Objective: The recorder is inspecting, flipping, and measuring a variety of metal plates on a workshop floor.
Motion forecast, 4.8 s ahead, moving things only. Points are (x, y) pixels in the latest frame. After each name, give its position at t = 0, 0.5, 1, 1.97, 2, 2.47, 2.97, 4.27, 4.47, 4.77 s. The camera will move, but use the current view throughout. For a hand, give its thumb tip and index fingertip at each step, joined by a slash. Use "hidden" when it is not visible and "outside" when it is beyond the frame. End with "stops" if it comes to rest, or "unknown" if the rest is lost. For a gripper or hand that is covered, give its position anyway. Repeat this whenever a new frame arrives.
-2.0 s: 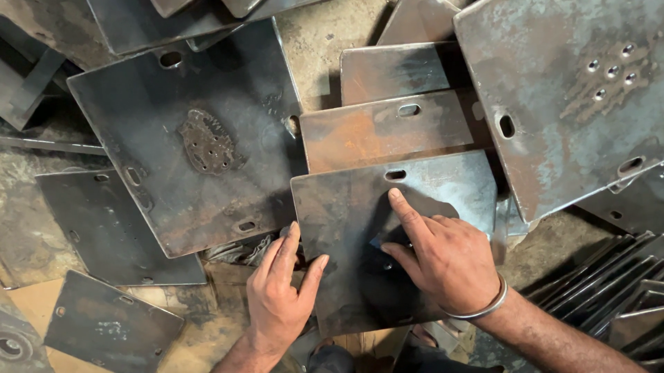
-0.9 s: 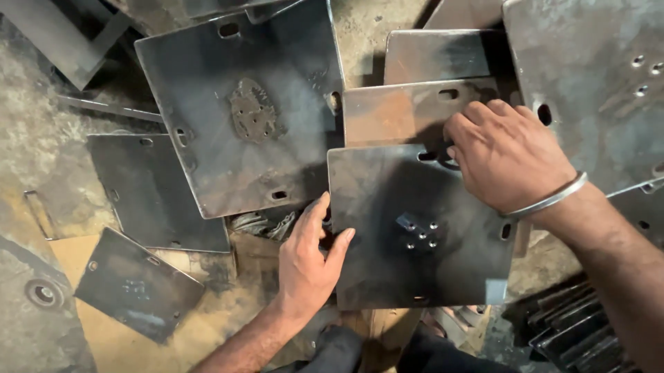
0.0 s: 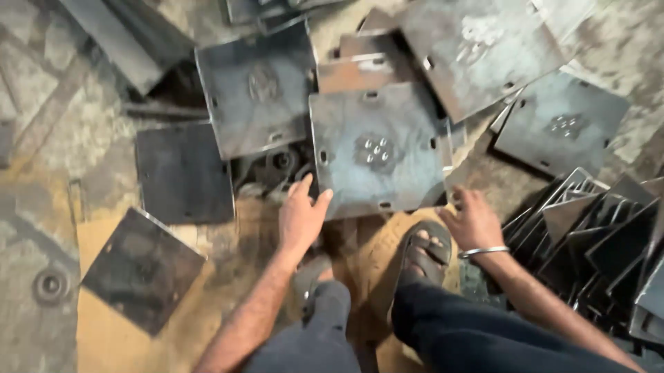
blue-gray square steel plate with slots and five holes: (376, 150) (372, 150) (353, 150) (131, 261) (120, 274) (169, 372) (213, 352) hidden hidden hidden
rust-mottled square steel plate with slots and five holes: (479, 39) (479, 39) (479, 39) hidden hidden hidden hidden (462, 56) (414, 121) (375, 161)
left hand: (328, 190)/(309, 173) (331, 197)/(312, 178) (322, 199)/(309, 184) (140, 306)/(151, 294) (132, 315)/(142, 303) outside outside (364, 162)/(370, 166) (357, 152)/(367, 146) (315, 185)/(325, 176)
right hand: (439, 206)/(457, 184) (428, 201)/(446, 191) (416, 200)/(436, 190) (421, 218)/(414, 211) (421, 215)/(414, 208) unknown

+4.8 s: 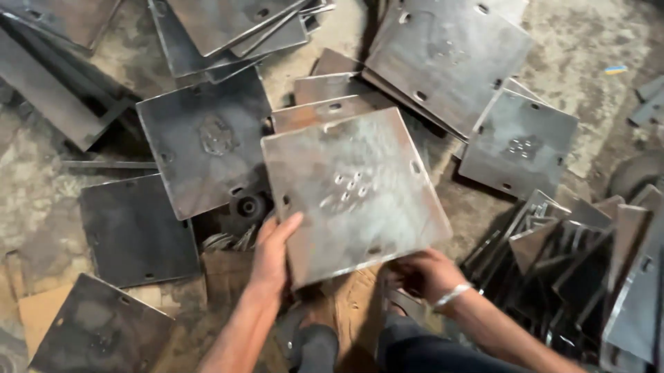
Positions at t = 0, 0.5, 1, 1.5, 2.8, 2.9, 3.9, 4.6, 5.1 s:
rust-mottled square steel plate with slots and five holes: (352, 186) (337, 232) (334, 204) (335, 206) (339, 211) (338, 210) (325, 212) (335, 211) (326, 208)
left hand: (296, 216)/(305, 205) (288, 263)/(295, 254) (289, 246)/(263, 244) (300, 297)/(279, 272) (301, 298)/(284, 291) (301, 298)/(283, 291) (273, 229)/(261, 236) (345, 286)/(352, 269) (344, 289)/(344, 277)
right hand: (402, 257)/(390, 257) (414, 251)/(414, 241) (413, 233)/(425, 213) (401, 268)/(413, 237) (402, 254)/(408, 245) (404, 246)/(405, 243) (390, 192)/(397, 184) (328, 161)/(331, 158) (319, 162)/(321, 150)

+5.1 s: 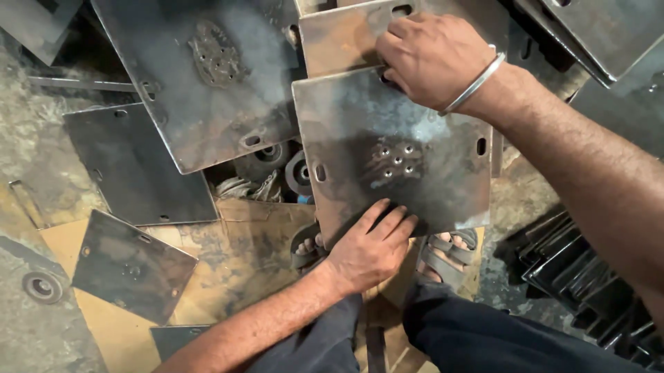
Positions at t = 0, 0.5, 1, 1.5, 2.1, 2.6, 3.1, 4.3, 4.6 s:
rust-mottled square steel plate with slots and five holes: (397, 161) (394, 161) (398, 168) (401, 170) (399, 170) (396, 166) (394, 166) (401, 182) (400, 189)
left hand: (400, 251)/(401, 235) (400, 252)/(402, 233) (399, 258)/(404, 239) (402, 261)/(409, 243) (401, 259)/(408, 241) (398, 254)/(402, 238) (399, 255)/(403, 238) (374, 100)/(380, 93) (377, 111)/(380, 102)
right hand: (389, 78)/(396, 57) (395, 85)/(395, 72) (401, 88)/(405, 81) (400, 80)/(407, 77) (398, 81)/(408, 83) (394, 90)/(400, 77) (384, 87)/(400, 79) (492, 163)/(498, 156) (487, 168)/(497, 162)

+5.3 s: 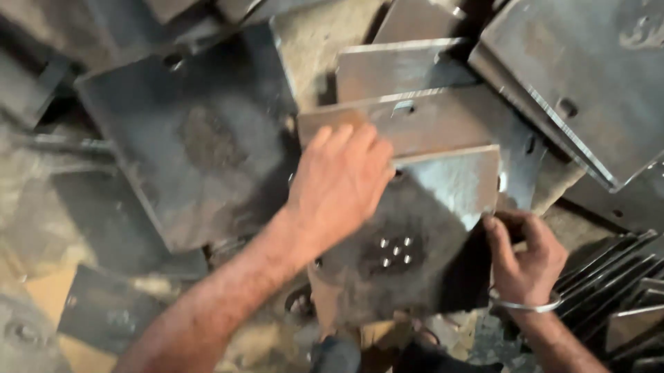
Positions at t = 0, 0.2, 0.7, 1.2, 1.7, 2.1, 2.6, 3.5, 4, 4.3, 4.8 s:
rust-mottled square steel plate with slots and five holes: (395, 251) (400, 214) (399, 181) (399, 187) (398, 188) (396, 193) (391, 191) (399, 191) (397, 192) stops
left hand: (388, 172)/(375, 159) (317, 170)/(305, 161) (323, 214)/(302, 186) (321, 228)/(301, 198) (320, 226)/(303, 198) (321, 230)/(301, 200) (319, 230)/(301, 198) (327, 239)/(306, 204) (324, 240)/(303, 204) stops
right hand: (490, 218)/(499, 215) (503, 230)/(512, 214) (479, 225)/(507, 196) (479, 184)/(503, 171) (478, 183)/(500, 169) (475, 195)/(498, 176) (472, 191)/(492, 179) (459, 267)/(495, 230) (459, 267)/(492, 233) stops

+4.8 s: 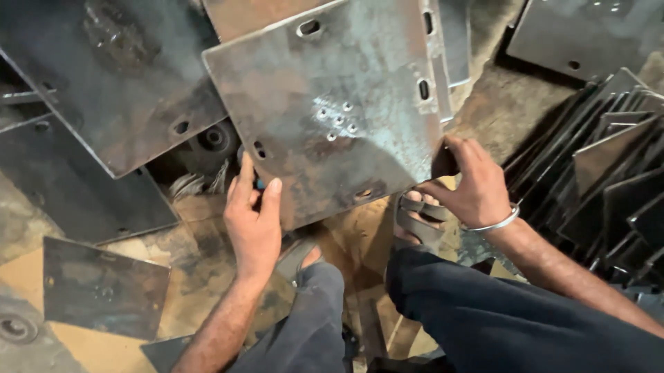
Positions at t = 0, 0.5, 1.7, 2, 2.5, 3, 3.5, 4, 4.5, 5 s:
rust-mottled square steel plate with slots and five holes: (339, 120) (339, 123) (329, 122) (330, 120) (333, 120) (336, 120) (340, 124) (338, 131) (317, 170) (346, 106)
left hand: (278, 184)/(249, 152) (277, 186)/(252, 156) (267, 182)/(254, 154) (267, 182)/(250, 153) (269, 180)/(248, 151) (269, 176)/(251, 151) (262, 167)/(258, 154) (267, 175)/(265, 174) (254, 224)/(269, 231) (369, 212)/(392, 225)
right hand: (423, 185)/(443, 141) (426, 170)/(448, 133) (416, 115)/(429, 103) (417, 113)/(428, 100) (419, 112)/(433, 89) (425, 114)/(436, 92) (429, 117)/(438, 101) (426, 115)/(433, 91) (448, 122)/(463, 90) (438, 158)/(436, 155)

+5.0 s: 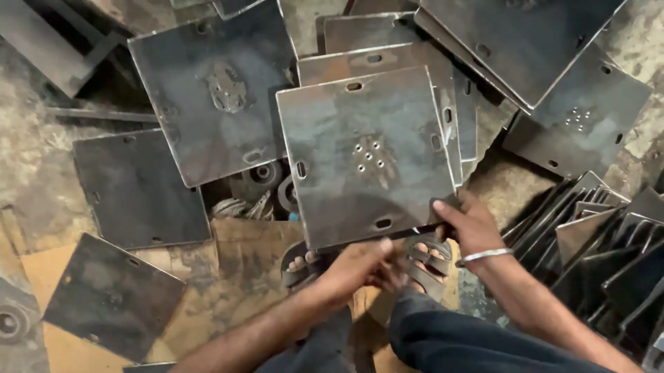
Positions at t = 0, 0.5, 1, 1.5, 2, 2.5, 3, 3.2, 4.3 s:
rust-mottled square steel plate with slots and five holes: (368, 156) (364, 170) (367, 166) (366, 172) (366, 170) (367, 174) (368, 173) (367, 169) (363, 175)
left hand: (380, 242)/(398, 257) (315, 258)/(281, 215) (325, 252)/(300, 222) (320, 257)/(300, 232) (321, 255)/(301, 231) (323, 258)/(305, 234) (323, 259)/(301, 232) (291, 194)/(274, 175) (294, 154)/(281, 136)
right hand: (437, 205)/(435, 204) (454, 209)/(478, 194) (427, 231)/(441, 198) (434, 235)/(445, 202) (433, 234)/(445, 206) (434, 235)/(445, 214) (432, 233)/(446, 205) (443, 175)/(455, 155) (417, 131)/(430, 121)

